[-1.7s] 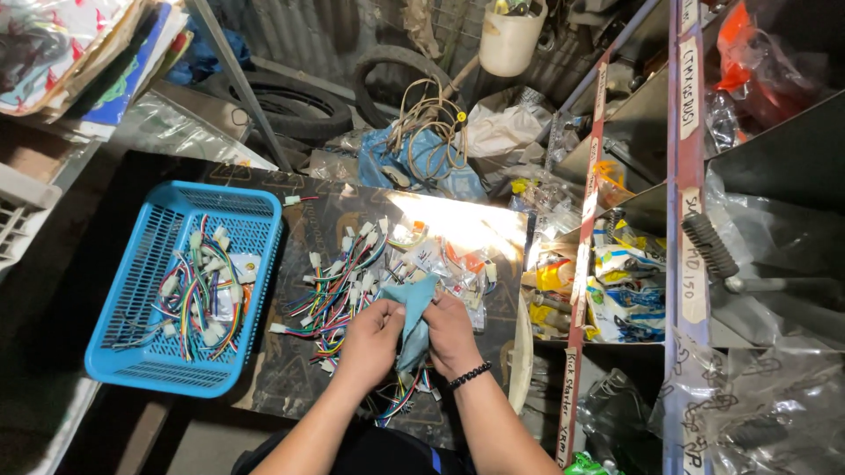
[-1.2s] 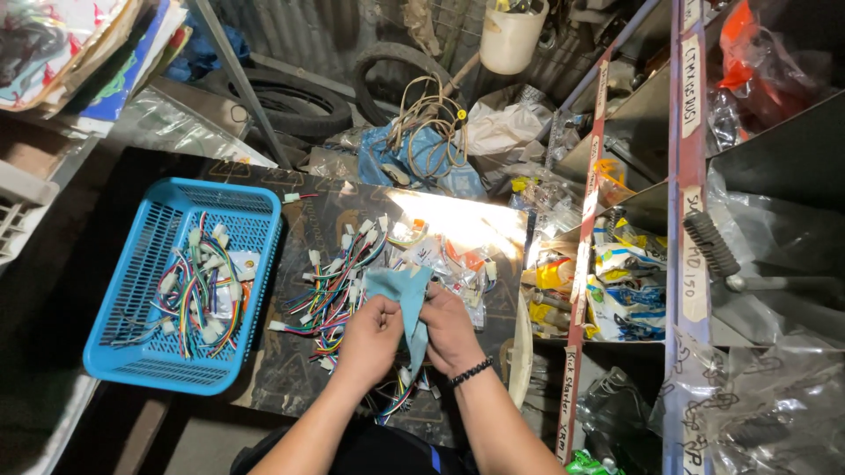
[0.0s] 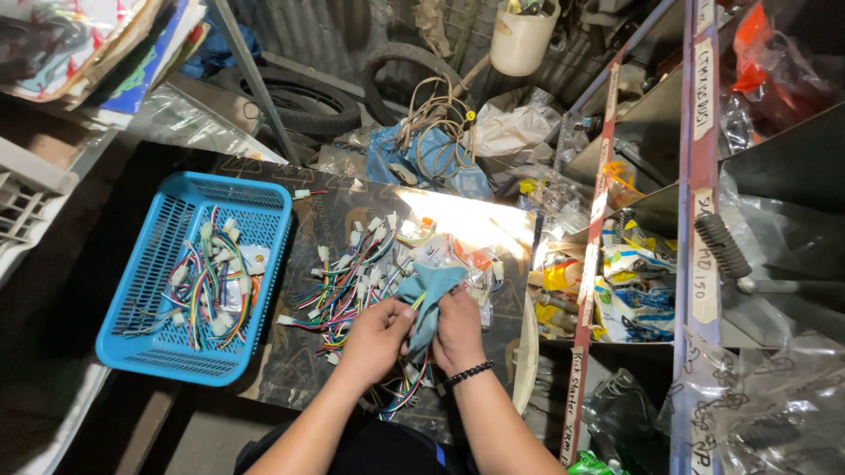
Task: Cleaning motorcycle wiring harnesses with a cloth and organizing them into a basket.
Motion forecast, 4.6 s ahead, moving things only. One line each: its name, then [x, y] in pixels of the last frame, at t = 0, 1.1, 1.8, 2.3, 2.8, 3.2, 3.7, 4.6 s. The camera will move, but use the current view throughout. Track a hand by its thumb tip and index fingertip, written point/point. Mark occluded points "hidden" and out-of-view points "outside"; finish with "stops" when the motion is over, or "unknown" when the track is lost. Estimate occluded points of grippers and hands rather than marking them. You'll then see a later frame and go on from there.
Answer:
right hand: [432, 284]/[430, 276] [409, 312]/[402, 297] [411, 301]/[413, 302] [410, 301]/[410, 298] [410, 301]/[404, 292] [419, 294]/[408, 285] [418, 296]/[416, 286] [429, 294]/[425, 279]

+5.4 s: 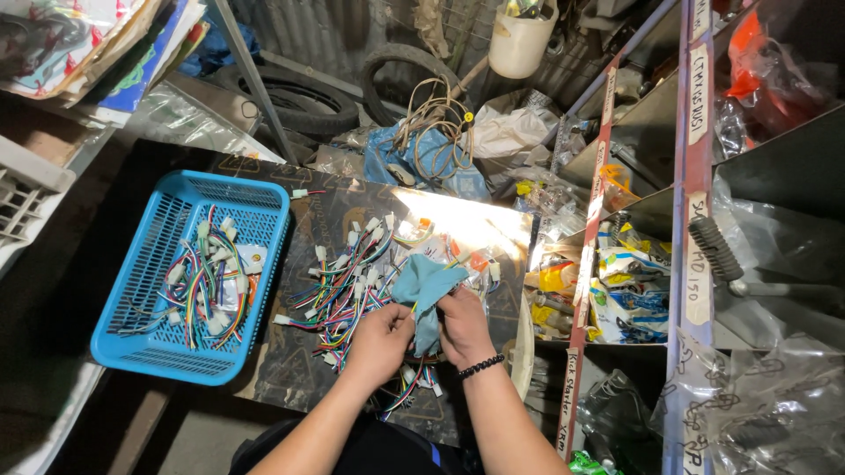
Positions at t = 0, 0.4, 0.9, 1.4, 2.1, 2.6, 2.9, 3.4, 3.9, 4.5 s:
light blue cleaning cloth: [425, 293] [424, 293] [425, 293] [424, 293] [443, 285] [427, 302] [441, 297] [443, 294] [424, 305] [416, 303]
right hand: [429, 292]/[429, 275] [427, 291]/[425, 274] [427, 290]/[425, 277] [432, 298]/[424, 287] [460, 286]/[456, 285] [415, 296]/[418, 298] [450, 293]/[443, 284] [458, 287]/[454, 287] [422, 306]/[420, 302] [411, 306]/[413, 302]

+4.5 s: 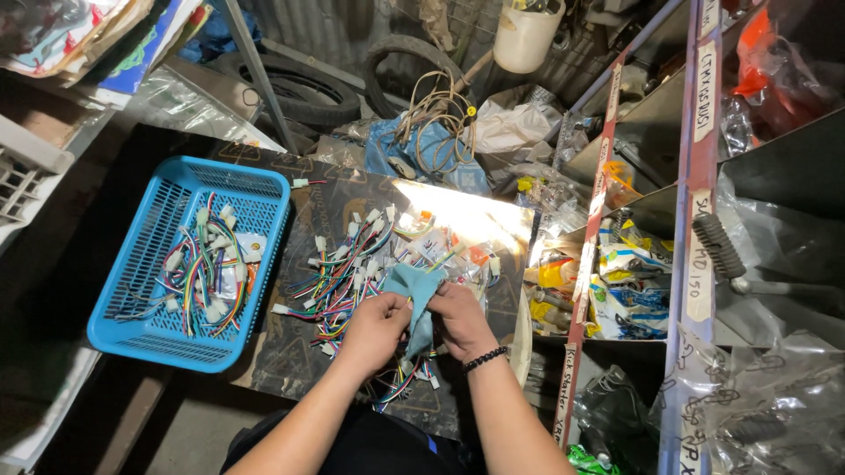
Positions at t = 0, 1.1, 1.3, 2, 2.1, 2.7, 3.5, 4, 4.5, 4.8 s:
light blue cleaning cloth: [417, 296] [439, 285] [433, 290] [425, 289] [424, 287] [430, 284] [437, 287] [433, 289] stops
wiring harness with yellow and green wires: [409, 306] [421, 302] [417, 305] [417, 302] [416, 301] [420, 298] [417, 296] [428, 304] [427, 313] [421, 318]
left hand: [410, 310]/[416, 317] [418, 316]/[423, 326] [418, 318]/[420, 326] [418, 311]/[423, 319] [417, 312]/[422, 318] [416, 313]/[421, 320] [414, 308]/[415, 311] [423, 319]/[421, 319] stops
right hand: [412, 299]/[414, 294] [440, 279]/[443, 277] [429, 283]/[434, 283] [430, 293]/[428, 294] [435, 305]/[433, 303] [438, 294]/[432, 287] [450, 285]/[440, 283] [453, 283]/[444, 279] [433, 283]/[427, 283] [427, 283]/[426, 282]

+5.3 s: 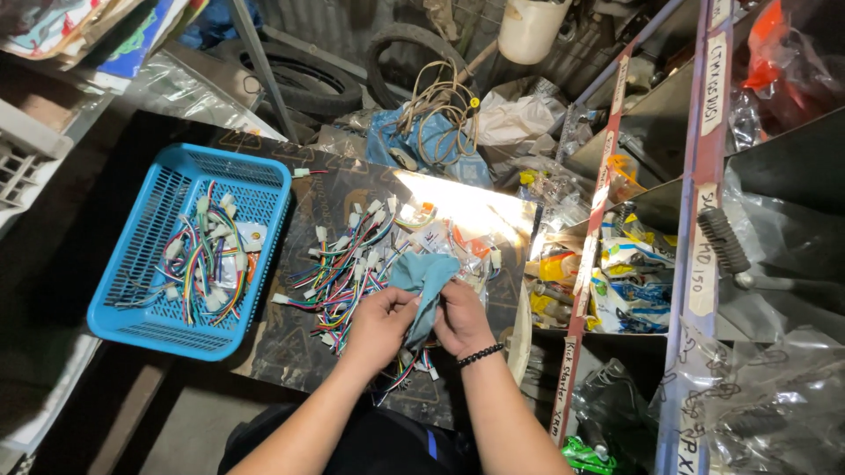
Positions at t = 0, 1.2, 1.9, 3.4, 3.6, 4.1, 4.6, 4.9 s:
light blue cleaning cloth: [425, 284] [433, 283] [435, 283] [421, 303] [414, 300] [313, 278] [255, 282] [265, 280]
wiring harness with yellow and green wires: [417, 306] [425, 302] [427, 297] [416, 280] [400, 274] [319, 260] [254, 249] [254, 244]
left hand: [417, 307]/[420, 305] [426, 301]/[427, 301] [425, 303]/[425, 306] [403, 301]/[410, 303] [386, 295]/[394, 296] [306, 272]/[315, 270] [241, 269]/[250, 264] [250, 262]/[245, 252]
right hand: [429, 281]/[425, 275] [429, 285]/[427, 282] [427, 277]/[425, 275] [419, 285]/[419, 275] [403, 278]/[396, 275] [304, 256]/[292, 261] [242, 245]/[243, 253] [259, 248]/[260, 257]

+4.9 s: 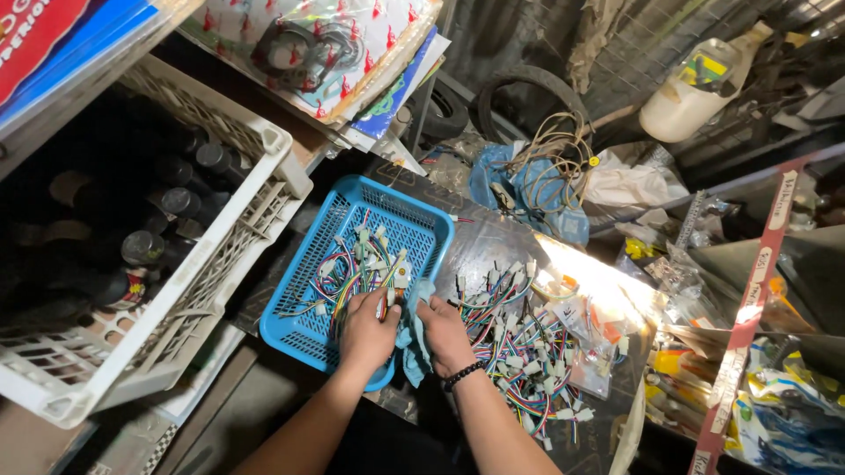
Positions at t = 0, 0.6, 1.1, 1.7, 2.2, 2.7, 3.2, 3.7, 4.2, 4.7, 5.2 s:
light blue cleaning cloth: [415, 332] [444, 349] [507, 394] [533, 411] [553, 391] [529, 374] [547, 366] [558, 375] [553, 384] [578, 376] [562, 389]
wiring harness with dark multicolored wires: hidden hidden hidden hidden [533, 351] [532, 343] [539, 343] [551, 338] [544, 334] [532, 368] [549, 369]
left hand: [398, 308]/[387, 292] [435, 322]/[430, 307] [501, 367]/[499, 351] [543, 384]/[536, 367] [538, 369]/[528, 351] [535, 360]/[529, 344] [541, 349]/[543, 343] [546, 347]/[546, 330] [543, 342]/[541, 326] [522, 358]/[523, 342] [541, 375]/[542, 366]
right hand: [414, 301]/[412, 308] [457, 316]/[447, 325] [524, 368]/[515, 370] [557, 389]/[547, 384] [564, 361]/[569, 378] [533, 353]/[538, 375] [547, 346]/[545, 354] [569, 344]/[558, 341] [562, 362]/[552, 351] [605, 372]/[600, 360] [570, 369]/[566, 362]

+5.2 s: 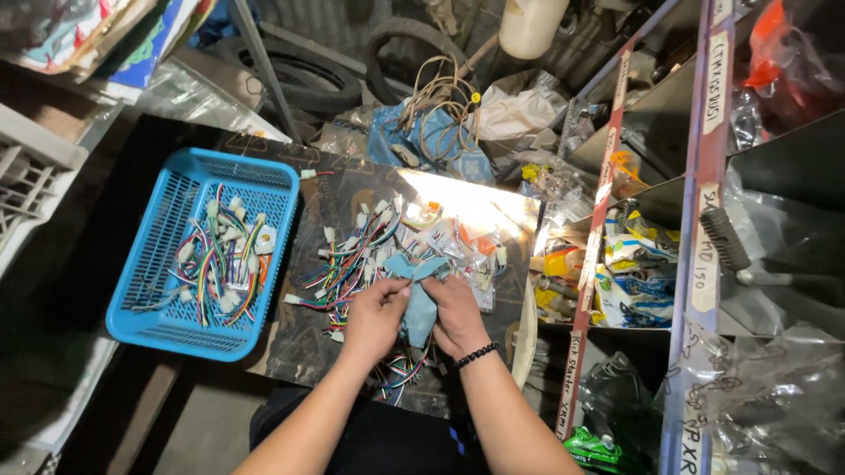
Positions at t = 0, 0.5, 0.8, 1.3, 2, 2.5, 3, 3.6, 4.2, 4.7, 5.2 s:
light blue cleaning cloth: [419, 297] [421, 293] [416, 297] [413, 300] [422, 301] [425, 294] [425, 289] [425, 288] [432, 284] [427, 289] [437, 288]
wiring harness with dark multicolored wires: [408, 284] [403, 288] [406, 283] [397, 308] [408, 305] [410, 303] [410, 298] [410, 295] [417, 288] [412, 282] [422, 281]
left hand: [405, 292]/[408, 285] [404, 301]/[407, 294] [396, 302]/[403, 301] [402, 301]/[412, 306] [413, 299]/[422, 307] [410, 298]/[414, 302] [411, 300]/[412, 298] [413, 299]/[413, 299] [420, 300]/[418, 300] [412, 299]/[411, 296] [424, 294]/[420, 290]
right hand: [421, 276]/[419, 271] [421, 276]/[426, 265] [416, 280]/[417, 275] [419, 285]/[424, 289] [431, 285]/[425, 276] [424, 284]/[420, 276] [422, 278]/[421, 276] [434, 274]/[429, 274] [442, 269]/[439, 271] [426, 269]/[424, 271] [438, 266]/[434, 264]

